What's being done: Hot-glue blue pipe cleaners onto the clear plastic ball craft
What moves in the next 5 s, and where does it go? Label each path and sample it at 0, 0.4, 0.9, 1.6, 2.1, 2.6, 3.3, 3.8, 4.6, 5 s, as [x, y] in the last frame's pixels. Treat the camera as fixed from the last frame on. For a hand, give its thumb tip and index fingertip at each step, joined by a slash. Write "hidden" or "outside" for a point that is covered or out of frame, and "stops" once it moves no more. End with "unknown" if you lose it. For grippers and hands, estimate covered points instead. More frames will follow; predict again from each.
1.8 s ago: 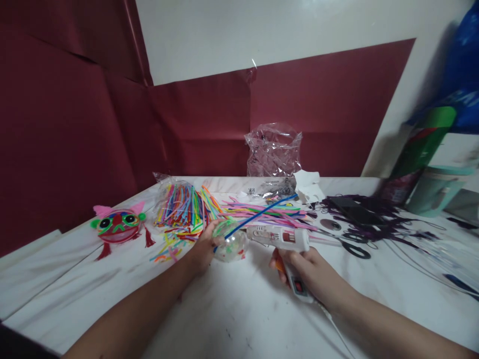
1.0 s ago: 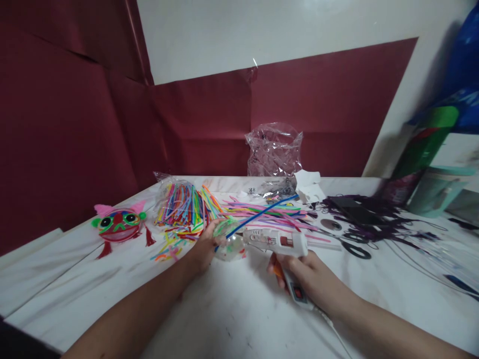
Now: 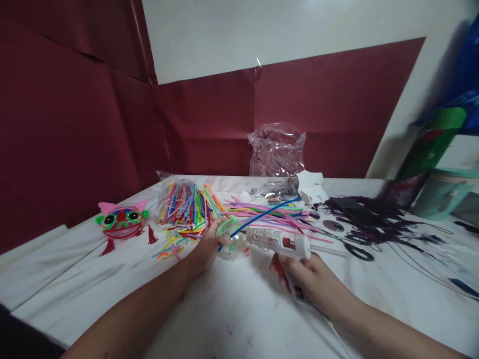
white hot glue gun: [287, 244] [288, 243] [288, 245] [289, 240] [289, 240] [290, 239] [290, 238] [286, 246] [288, 244] [298, 235]
right hand: [276, 256]/[279, 281] [278, 254]/[279, 280] [276, 254]/[277, 278] [280, 250]/[278, 275] [280, 251]/[277, 274] [281, 248]/[278, 271] [281, 248]/[279, 270] [276, 257]/[277, 282] [277, 257]/[277, 279] [288, 247]/[288, 257]

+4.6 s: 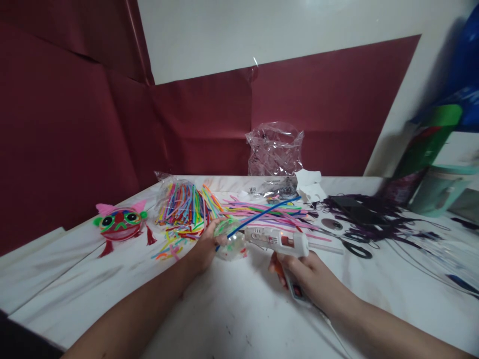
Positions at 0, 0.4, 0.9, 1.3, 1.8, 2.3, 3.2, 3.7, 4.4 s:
white hot glue gun: [286, 242] [294, 234] [346, 270] [353, 261] [354, 273] stops
clear plastic ball with green trim: [229, 239] [230, 239] [229, 237] [230, 239] [230, 243] [232, 244] [230, 247] [230, 249] [229, 252]
blue pipe cleaner: [257, 215] [255, 210] [251, 210] [253, 212] [245, 239] [246, 241] [246, 243] [245, 247] [253, 250]
left hand: [227, 241]/[228, 219] [224, 238]/[226, 218] [223, 235]/[225, 217] [225, 237]/[226, 218] [229, 245]/[228, 223] [230, 246]/[231, 223] [229, 252]/[230, 226] [230, 254]/[231, 227] [228, 261]/[232, 229]
right hand: [274, 256]/[275, 278] [285, 245]/[286, 256] [345, 269]/[343, 266] [374, 264]/[354, 251] [245, 241]/[244, 242] [250, 238]/[251, 245] [250, 242]/[250, 247] [249, 246]/[249, 252] [251, 251]/[248, 256]

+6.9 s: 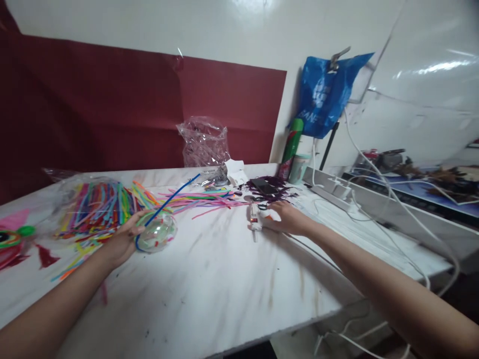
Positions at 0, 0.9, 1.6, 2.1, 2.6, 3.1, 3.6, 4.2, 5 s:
white hot glue gun: [259, 219] [196, 229] [195, 229] [198, 229] [204, 224] [205, 226] [203, 229] stops
blue pipe cleaner: [166, 201] [177, 206] [180, 207] stops
left hand: [148, 226]/[150, 212] [152, 235]/[158, 215] [157, 237]/[160, 217] [159, 238]/[161, 217] [155, 237]/[160, 216] [156, 241]/[160, 216] [156, 240]/[162, 216] [158, 240]/[162, 217] [160, 241]/[162, 218]
right hand: [269, 219]/[266, 213] [196, 241]/[192, 251] [196, 241]/[194, 251] [197, 241]/[196, 251] [201, 237]/[200, 247] [202, 240]/[200, 251] [200, 240]/[198, 251] [199, 243]/[198, 253] [198, 243]/[198, 254]

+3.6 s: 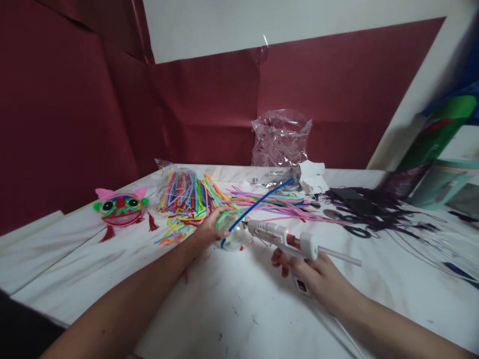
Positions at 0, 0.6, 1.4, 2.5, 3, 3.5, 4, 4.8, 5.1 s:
white hot glue gun: [290, 241] [289, 243] [290, 243] [291, 243] [292, 237] [301, 229] [290, 240] [286, 245] [289, 241]
right hand: [284, 253]/[277, 264] [284, 256]/[278, 266] [282, 256]/[277, 267] [283, 257]/[278, 267] [284, 253]/[279, 263] [291, 240]/[282, 256] [285, 254]/[276, 266] [282, 260]/[276, 270] [283, 255]/[278, 266]

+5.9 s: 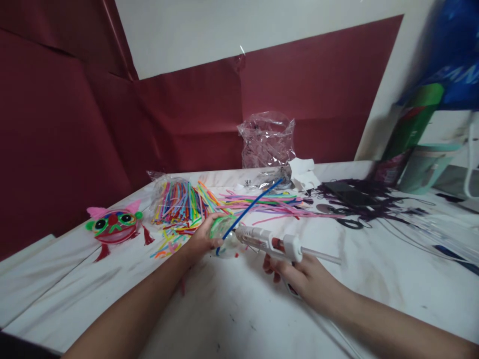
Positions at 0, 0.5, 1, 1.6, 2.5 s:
white hot glue gun: [277, 245] [275, 247] [276, 245] [281, 234] [296, 214]
clear plastic ball with green trim: [225, 236] [224, 236] [225, 237] [227, 238] [232, 243]
blue pipe cleaner: [247, 209] [245, 209] [246, 208] [243, 207] [269, 240]
left hand: [224, 242]/[225, 218] [225, 242]/[226, 217] [224, 243]/[226, 217] [223, 243]/[228, 215] [224, 262]/[231, 227]
right hand: [273, 261]/[269, 273] [272, 265]/[269, 277] [273, 260]/[271, 274] [274, 248]/[273, 265] [288, 227]/[285, 245]

